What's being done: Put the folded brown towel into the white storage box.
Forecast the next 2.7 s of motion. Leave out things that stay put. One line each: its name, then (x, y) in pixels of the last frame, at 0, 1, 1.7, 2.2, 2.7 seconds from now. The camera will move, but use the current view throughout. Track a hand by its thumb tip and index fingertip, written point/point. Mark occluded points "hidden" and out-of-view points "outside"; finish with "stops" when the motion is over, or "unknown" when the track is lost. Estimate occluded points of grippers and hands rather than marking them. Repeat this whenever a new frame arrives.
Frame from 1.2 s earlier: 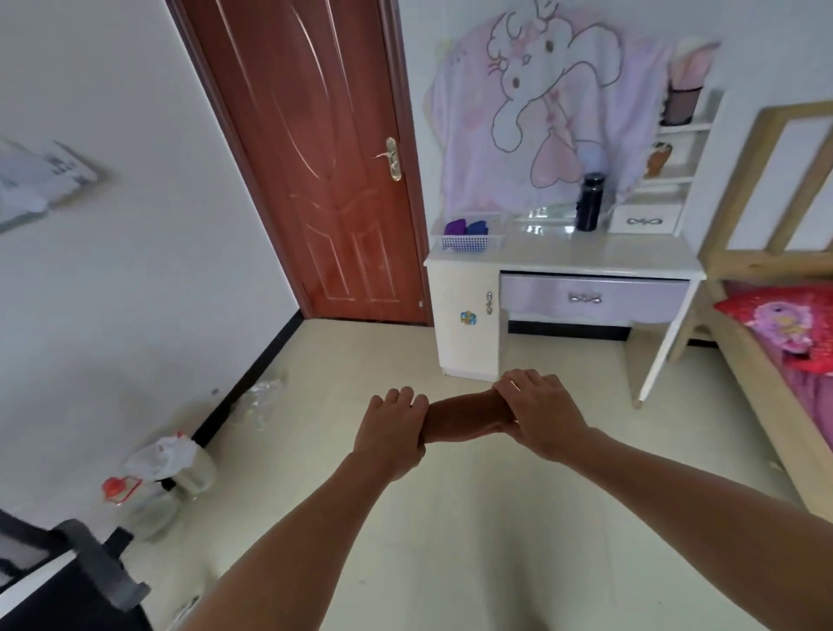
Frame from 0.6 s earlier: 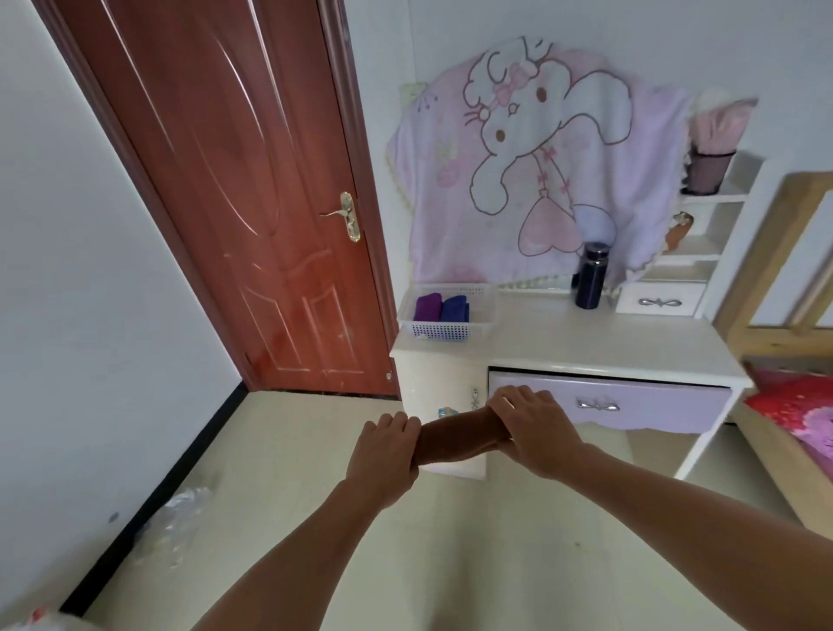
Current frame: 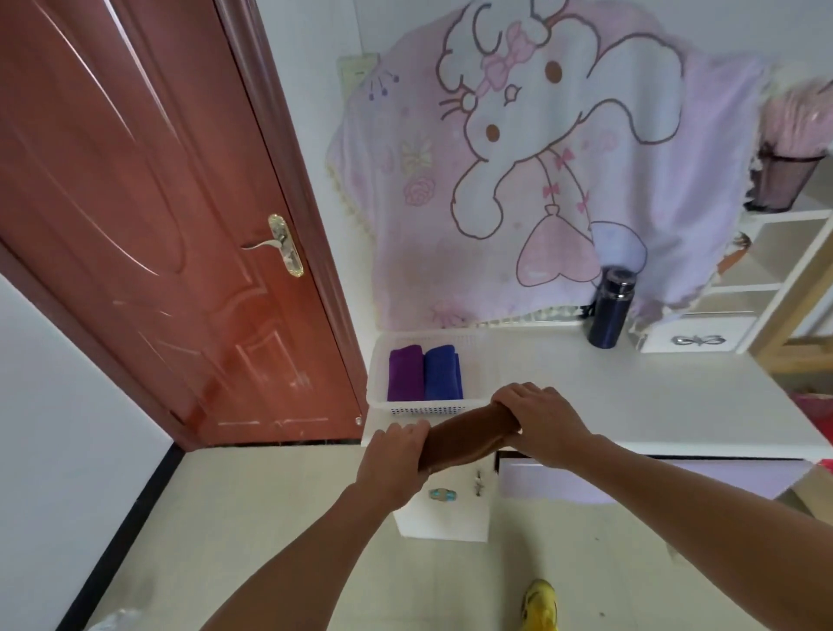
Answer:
folded brown towel: (469, 436) (478, 366) (474, 374) stops
left hand: (437, 460)/(434, 434) (473, 387)/(460, 384) (480, 390)/(481, 395) (412, 370)/(408, 354) (379, 392)/(367, 364)
right hand: (501, 435)/(495, 409) (473, 338)/(469, 336) (479, 356)/(470, 354) (457, 360)/(453, 355) (443, 406)/(442, 407)

